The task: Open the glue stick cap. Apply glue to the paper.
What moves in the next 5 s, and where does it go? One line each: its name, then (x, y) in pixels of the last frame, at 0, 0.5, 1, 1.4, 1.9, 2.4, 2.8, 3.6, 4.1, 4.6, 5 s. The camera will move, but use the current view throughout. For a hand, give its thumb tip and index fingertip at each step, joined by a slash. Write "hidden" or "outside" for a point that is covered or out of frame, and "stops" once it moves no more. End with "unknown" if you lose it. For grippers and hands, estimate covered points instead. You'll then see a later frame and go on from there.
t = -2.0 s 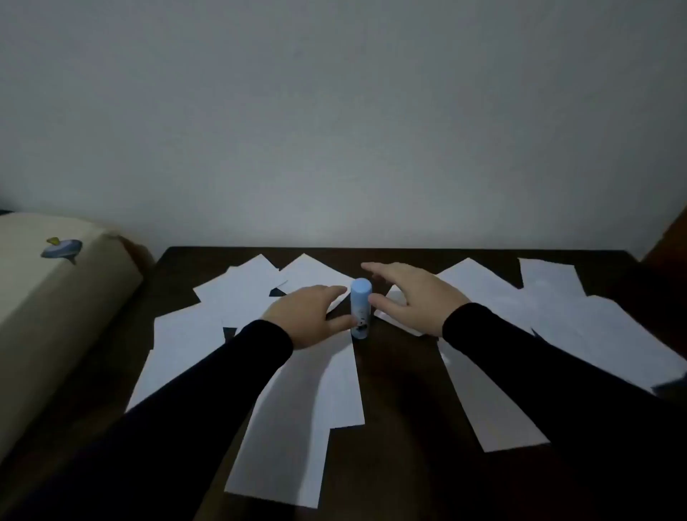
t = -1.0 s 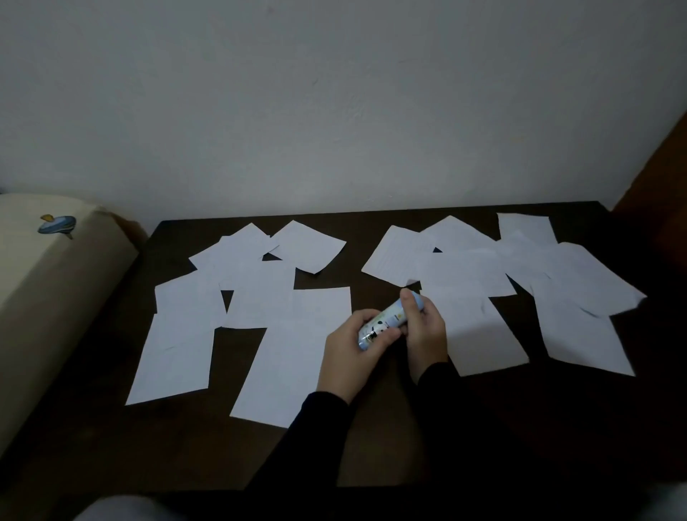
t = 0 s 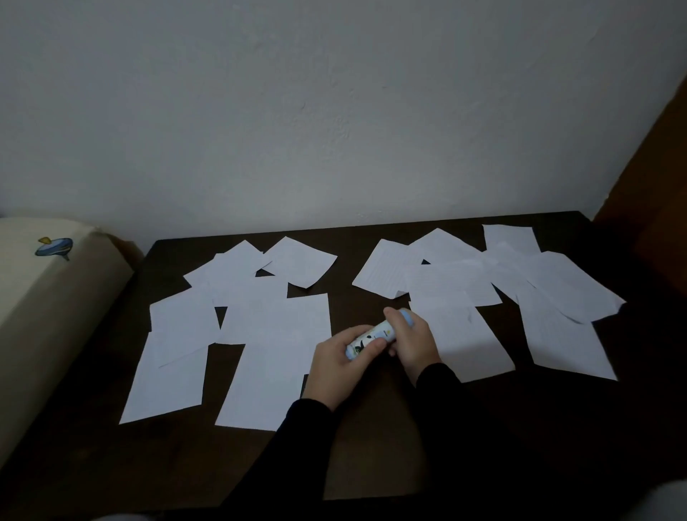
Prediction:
glue stick with panda label: (370, 339) (366, 338) (371, 340) (369, 341) (366, 339) (367, 340) (360, 342) (339, 337) (319, 342) (348, 352) (374, 347)
blue glue stick cap: (403, 319) (399, 318) (404, 321) (397, 330) (401, 320) (400, 325) (398, 326) (407, 314) (379, 317) stops
left hand: (382, 337)/(382, 329) (377, 338)/(374, 327) (379, 340)/(376, 327) (371, 329)/(378, 332) (374, 333)/(375, 325) (368, 330)/(375, 331) (363, 334)/(369, 329) (332, 335)/(337, 327) (317, 345)/(316, 330) (342, 365)/(348, 343) (347, 366)/(355, 363)
right hand: (383, 307)/(383, 326) (387, 306)/(381, 322) (390, 309)/(385, 323) (397, 316)/(387, 325) (383, 316)/(379, 326) (390, 322)/(383, 327) (379, 310)/(379, 328) (386, 312)/(400, 299) (369, 327)/(383, 306) (349, 352)/(337, 350) (382, 344)/(372, 328)

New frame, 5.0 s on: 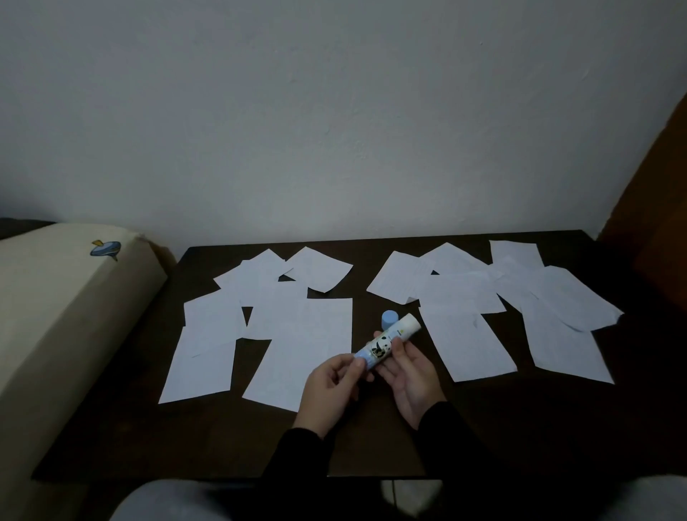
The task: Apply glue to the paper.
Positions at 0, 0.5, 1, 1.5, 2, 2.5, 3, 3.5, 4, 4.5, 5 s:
left hand: (362, 358)/(369, 357) (366, 364)/(361, 362) (369, 371)/(359, 361) (364, 366)/(361, 362) (368, 374)/(358, 363) (366, 366)/(363, 362) (365, 362)/(365, 360) (366, 365)/(365, 360) (362, 364)/(365, 364) (359, 356)/(368, 364) (357, 354)/(368, 361)

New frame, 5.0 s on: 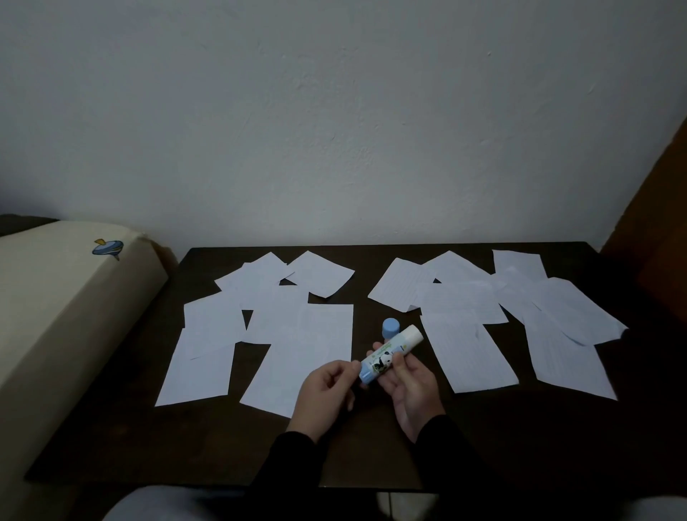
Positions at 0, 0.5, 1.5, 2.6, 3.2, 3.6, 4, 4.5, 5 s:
glue stick with panda label: (390, 353) (390, 354) (381, 354) (299, 291) (314, 300) (305, 312) (327, 333) (362, 325) (380, 362)
white paper sheet: (286, 379) (286, 379) (286, 379) (300, 384) (354, 388) (383, 373) stops
white paper sheet: (319, 333) (319, 333) (319, 333) (320, 333) (319, 329) (304, 339) (302, 333) (298, 338) (298, 338)
left hand: (357, 362)/(368, 370) (361, 366)/(368, 366) (365, 371)/(364, 364) (315, 315)/(290, 303) (323, 321)/(305, 310) (314, 331)/(292, 321) (321, 354)/(310, 340) (354, 337)/(353, 330) (399, 378)/(385, 344)
right hand: (394, 353)/(385, 338) (393, 353)/(386, 340) (385, 353)/(377, 342) (325, 375)/(324, 347) (354, 377)/(355, 359) (390, 370)/(377, 353) (416, 404)/(415, 383) (417, 393)/(412, 360) (417, 399)/(413, 358)

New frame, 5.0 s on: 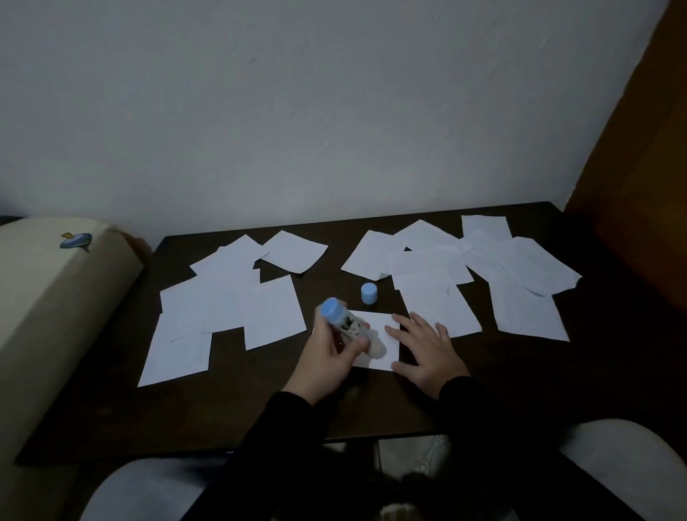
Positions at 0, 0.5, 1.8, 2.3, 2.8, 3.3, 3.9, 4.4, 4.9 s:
glue stick with panda label: (348, 324) (377, 339) (275, 302) (385, 290) (352, 289) (271, 302) (293, 317) (364, 328) (355, 338)
left hand: (366, 337)/(352, 308) (386, 349)/(382, 315) (292, 293)/(263, 288) (394, 301)/(385, 280) (359, 303)/(354, 278) (288, 297)/(258, 292) (311, 313)/(285, 304) (381, 344)/(371, 320) (370, 352)/(365, 320)
right hand: (388, 357)/(384, 321) (384, 357)/(384, 322) (389, 357)/(384, 321) (390, 359)/(388, 324) (387, 359)/(386, 324) (385, 360)/(391, 339) (394, 350)/(374, 331) stops

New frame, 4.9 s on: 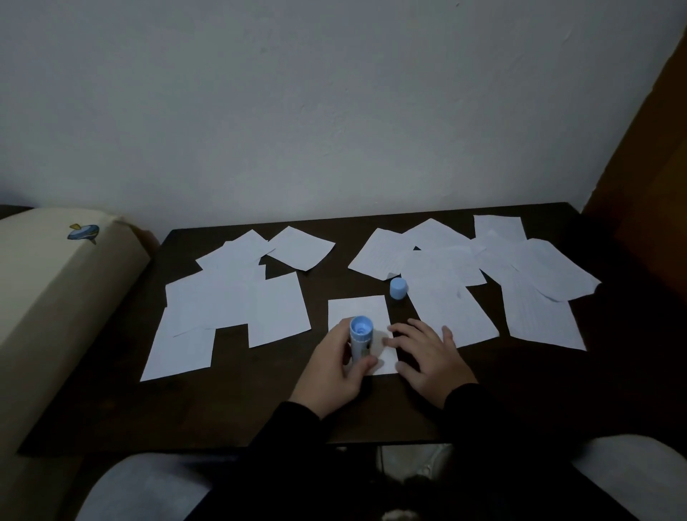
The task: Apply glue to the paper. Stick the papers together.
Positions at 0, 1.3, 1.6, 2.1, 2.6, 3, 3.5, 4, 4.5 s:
glue stick with panda label: (361, 341) (379, 275) (360, 275) (300, 268) (307, 275) (317, 273) stops
white paper sheet: (452, 314) (452, 314) (452, 314) (452, 314) (452, 314) (452, 314) (452, 314) (450, 317) (437, 289)
left hand: (375, 354)/(371, 322) (388, 288)/(383, 268) (370, 290)/(361, 264) (313, 267)/(270, 241) (318, 280)/(303, 268) (329, 275)/(321, 278) (366, 328)/(351, 313) (355, 351)/(353, 327) (344, 362)/(349, 331)
right hand: (396, 357)/(382, 335) (385, 333)/(387, 310) (383, 331)/(386, 300) (383, 328)/(386, 298) (383, 330)/(385, 299) (389, 347)/(394, 318) (401, 310)/(407, 305) (447, 321)/(487, 312) (453, 300)/(457, 291)

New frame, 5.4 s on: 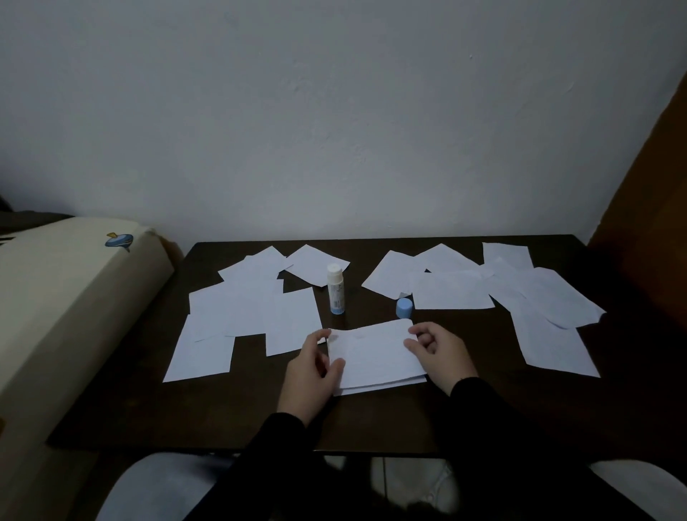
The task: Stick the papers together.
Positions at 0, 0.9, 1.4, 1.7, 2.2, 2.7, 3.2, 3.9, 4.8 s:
glue stick with panda label: (336, 290) (336, 290) (336, 290) (336, 290) (336, 290) (336, 290) (336, 290) (301, 291) (248, 310)
white paper sheet: (376, 354) (372, 361) (370, 358) (369, 359) (373, 366) (371, 368) (373, 368) (374, 384) (379, 384)
white paper sheet: (293, 321) (293, 321) (293, 321) (293, 321) (293, 321) (293, 321) (293, 321) (293, 321) (336, 319)
left hand: (342, 357)/(333, 333) (344, 364)/(343, 356) (372, 354)/(365, 328) (366, 354)/(346, 328) (380, 370)/(376, 341) (346, 376)/(343, 346) (350, 376)/(347, 345) (311, 296)/(305, 298) (262, 322)/(243, 311)
right hand: (407, 340)/(408, 330) (404, 345)/(405, 338) (373, 353)/(367, 329) (375, 354)/(378, 327) (380, 362)/(384, 335) (400, 370)/(396, 340) (398, 375)/(389, 341) (362, 357)/(368, 340) (373, 322)/(362, 307)

